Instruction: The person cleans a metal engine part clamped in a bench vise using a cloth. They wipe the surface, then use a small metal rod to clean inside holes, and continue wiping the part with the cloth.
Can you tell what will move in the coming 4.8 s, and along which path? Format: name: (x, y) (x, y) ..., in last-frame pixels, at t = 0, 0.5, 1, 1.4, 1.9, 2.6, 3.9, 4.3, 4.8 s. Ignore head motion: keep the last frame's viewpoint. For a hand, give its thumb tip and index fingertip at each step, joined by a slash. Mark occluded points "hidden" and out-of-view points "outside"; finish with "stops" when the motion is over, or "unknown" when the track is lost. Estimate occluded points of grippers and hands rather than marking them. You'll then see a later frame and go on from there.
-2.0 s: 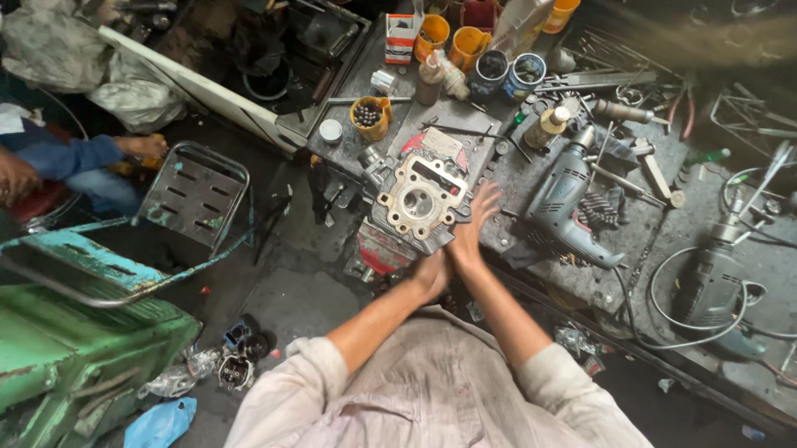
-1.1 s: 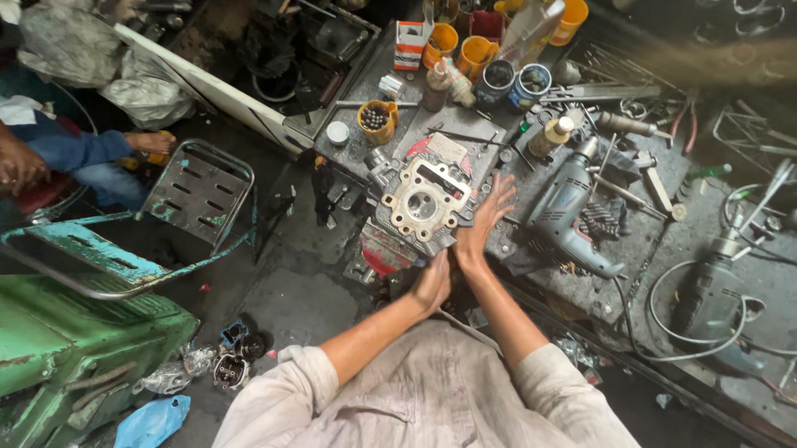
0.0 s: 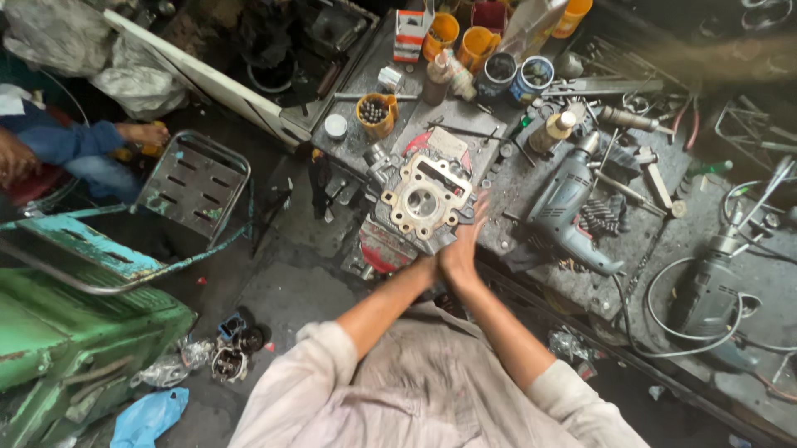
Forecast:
right hand: (443, 213)/(472, 186) (434, 208)/(479, 183) (448, 200)/(485, 178) (445, 206)/(480, 180) (459, 206)/(491, 181) (461, 193)/(493, 175) (455, 202)/(490, 180) (453, 199)/(482, 175) (447, 204)/(469, 185)

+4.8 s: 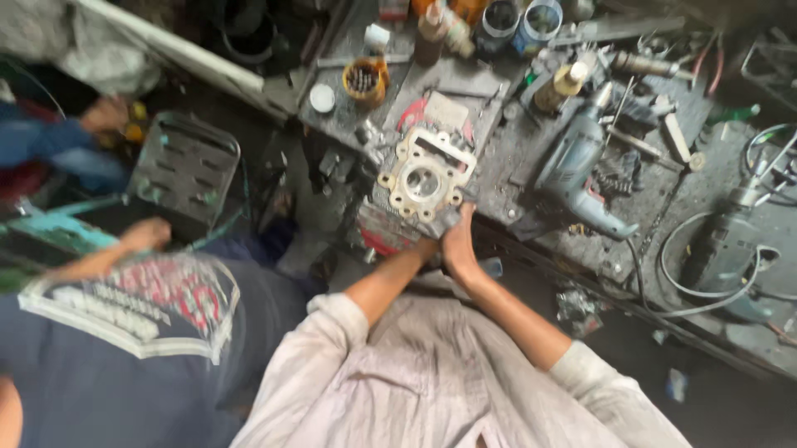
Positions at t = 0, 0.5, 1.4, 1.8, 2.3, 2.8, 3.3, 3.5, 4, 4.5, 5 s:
right hand: (451, 186)/(474, 161) (436, 200)/(445, 181) (443, 184)/(479, 154) (445, 187)/(474, 161) (439, 191)/(482, 159) (449, 196)/(486, 164) (456, 195)/(479, 163) (457, 185)/(491, 154) (445, 185)/(492, 153) (449, 189)/(484, 158) (478, 186)/(491, 156)

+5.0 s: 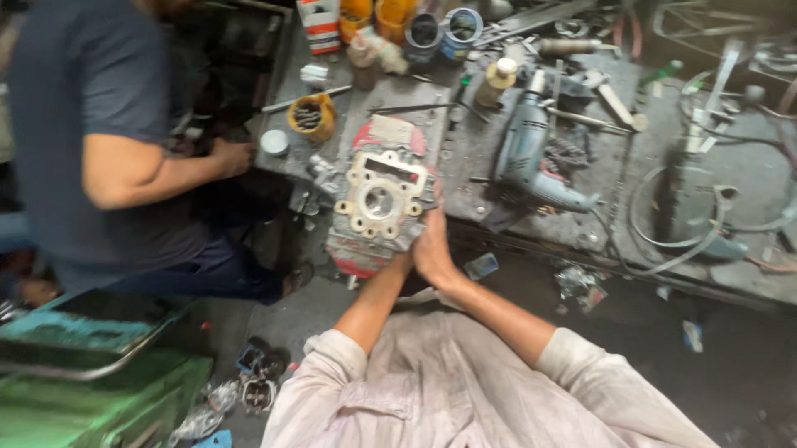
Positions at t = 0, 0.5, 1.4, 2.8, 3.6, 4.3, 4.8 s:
left hand: (431, 214)/(426, 188) (417, 215)/(442, 199) unknown
right hand: (423, 195)/(431, 165) (415, 203)/(439, 167) (394, 214)/(416, 173) (409, 202)/(442, 170) (408, 199)/(446, 160) (390, 215)/(412, 180) (381, 215)/(402, 176)

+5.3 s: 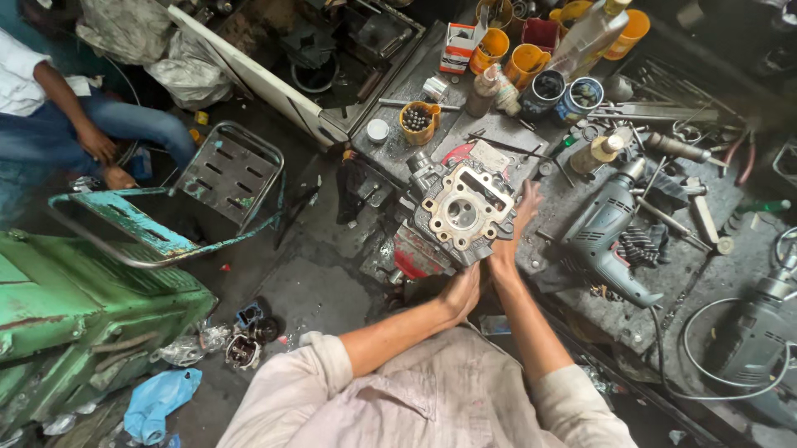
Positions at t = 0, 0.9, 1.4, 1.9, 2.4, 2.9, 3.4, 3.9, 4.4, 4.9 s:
left hand: (479, 237)/(491, 234) (465, 255)/(472, 247) (467, 258)/(474, 248) (472, 247)/(482, 239) (517, 256)/(527, 226) (507, 236)/(524, 231) (506, 251)/(528, 245) (506, 253)/(527, 247) (501, 243)/(524, 239) (497, 239)/(520, 233)
right hand: (485, 210)/(523, 190) (465, 231)/(502, 212) (455, 243)/(481, 217) (472, 250)/(475, 228) (511, 229)/(537, 206) (524, 232)/(544, 208) (522, 233)/(559, 205) (529, 241)/(565, 204) (520, 230)/(551, 206) (522, 228)/(548, 205)

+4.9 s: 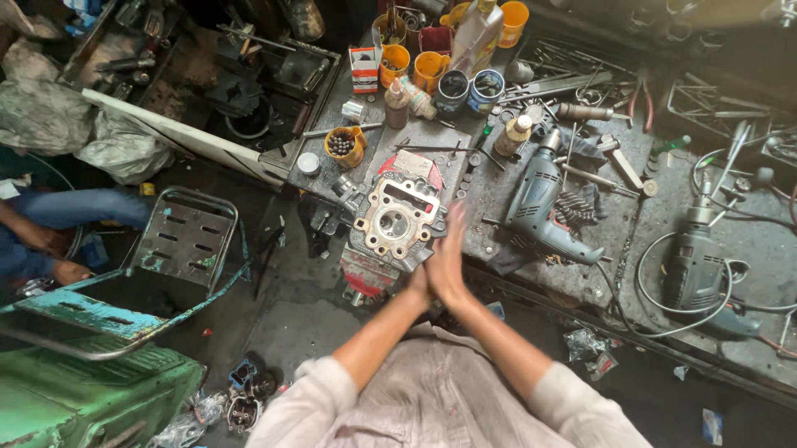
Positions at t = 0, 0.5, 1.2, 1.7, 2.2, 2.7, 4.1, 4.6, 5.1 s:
thin dark metal rod: hidden hidden hidden hidden hidden hidden (425, 281) (444, 145) (445, 147)
left hand: (423, 241)/(446, 229) (437, 251)/(444, 226) (432, 252)/(430, 231) (418, 242)/(448, 231) (428, 239)/(457, 224) (426, 242)/(448, 227) (417, 288)/(420, 283) (440, 300)/(448, 304) (405, 293)/(414, 277)
right hand: (438, 226)/(457, 198) (427, 237)/(445, 207) (423, 231)/(449, 201) (424, 240)/(451, 205) (440, 239)/(457, 207) (423, 237)/(446, 206) (450, 291)/(449, 287) (471, 174)/(489, 152) (445, 253)/(433, 244)

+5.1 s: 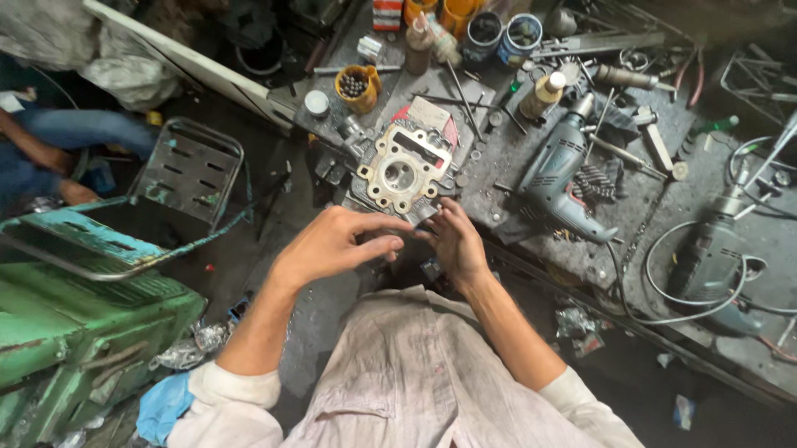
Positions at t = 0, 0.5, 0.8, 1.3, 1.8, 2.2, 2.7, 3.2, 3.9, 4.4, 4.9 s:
dark striped cloth: (599, 179) (599, 179) (599, 179) (599, 179) (599, 186) (747, 183) outside outside (583, 291) (584, 258) (506, 291)
steel engine valve: hidden hidden hidden (363, 116) (484, 264) (457, 256) (503, 255) (600, 268) (645, 308) (576, 329) (445, 385)
left hand: (400, 245)/(412, 229) (432, 201)/(452, 168) (443, 201)/(461, 176) (377, 152)/(391, 123) (448, 259)/(468, 232) (427, 255)/(442, 219) (484, 252)/(495, 220) (578, 268)/(583, 241) (608, 314)/(601, 293) (554, 347)/(547, 322) (426, 407)/(421, 380)
right hand: (450, 211)/(438, 199) (481, 218)/(466, 203) (497, 219)/(479, 202) (535, 212)/(534, 195) (636, 197)/(637, 191) outside outside outside (646, 296)/(647, 266) (628, 306)/(621, 276) (530, 341)/(505, 322)

